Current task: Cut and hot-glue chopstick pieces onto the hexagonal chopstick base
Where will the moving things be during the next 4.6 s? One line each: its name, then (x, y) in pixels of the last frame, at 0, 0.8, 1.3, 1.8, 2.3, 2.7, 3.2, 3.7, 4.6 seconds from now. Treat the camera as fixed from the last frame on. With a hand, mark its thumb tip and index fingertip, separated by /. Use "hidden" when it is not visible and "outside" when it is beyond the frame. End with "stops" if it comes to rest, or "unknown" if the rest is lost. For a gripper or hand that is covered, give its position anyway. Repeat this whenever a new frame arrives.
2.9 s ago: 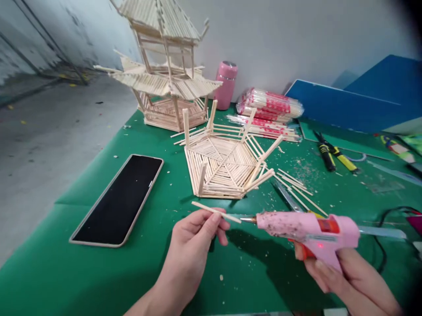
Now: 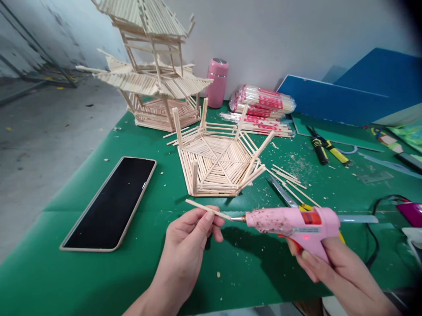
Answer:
pink hot glue gun: (301, 226) (312, 221) (298, 216) (298, 214) (299, 213) (300, 212) (275, 207) (257, 201) (258, 200)
left hand: (218, 211)/(222, 211) (218, 212)/(220, 213) (217, 210)/(221, 218) (214, 211)/(219, 223) (214, 210)/(221, 217) (215, 211)/(221, 222) (213, 209)/(218, 218) (211, 209)/(215, 223) (211, 209)/(215, 223)
right hand: (303, 253)/(293, 252) (307, 248)/(296, 246) (289, 239)/(284, 227) (288, 237)/(287, 222) (289, 237)/(287, 221) (288, 238)/(288, 221) (268, 234)/(265, 219) (257, 226)/(252, 211) (256, 227)/(252, 209)

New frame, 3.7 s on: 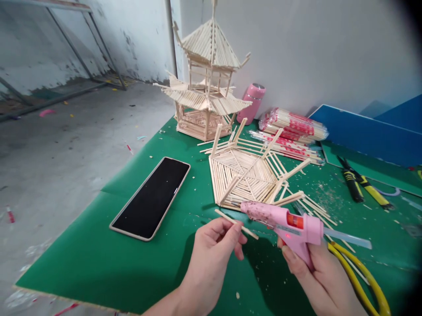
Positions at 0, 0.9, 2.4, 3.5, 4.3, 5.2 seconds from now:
pink hot glue gun: (289, 225) (290, 223) (404, 217) (355, 210) stops
short wooden chopstick piece: (237, 224) (237, 224) (243, 223) (251, 207) stops
left hand: (242, 221)/(244, 236) (242, 221)/(244, 236) (253, 227)/(251, 234) (261, 208)/(260, 216) stops
right hand: (286, 251)/(280, 233) (285, 251)/(280, 231) (401, 235)/(396, 232) (280, 217)/(282, 188) (273, 219)/(276, 189) (274, 219)/(277, 186)

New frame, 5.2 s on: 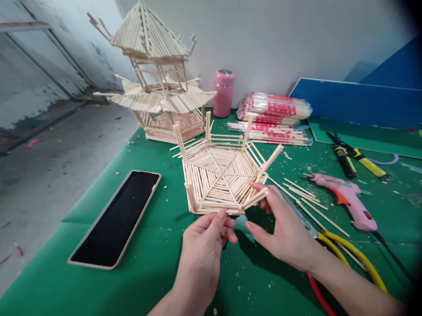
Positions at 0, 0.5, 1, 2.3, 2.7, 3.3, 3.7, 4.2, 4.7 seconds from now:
left hand: (230, 212)/(232, 219) (229, 211)/(231, 220) (229, 211)/(230, 218) (229, 211)/(231, 219) (227, 211)/(230, 218) (225, 209)/(229, 222) (224, 209)/(229, 221) (223, 209)/(228, 220) (215, 245)/(216, 244)
right hand: (252, 221)/(250, 184) (251, 222)/(249, 185) (251, 221)/(250, 186) (252, 221)/(250, 185) (248, 217)/(246, 188) (238, 214)/(237, 200) (236, 214)/(236, 203) stops

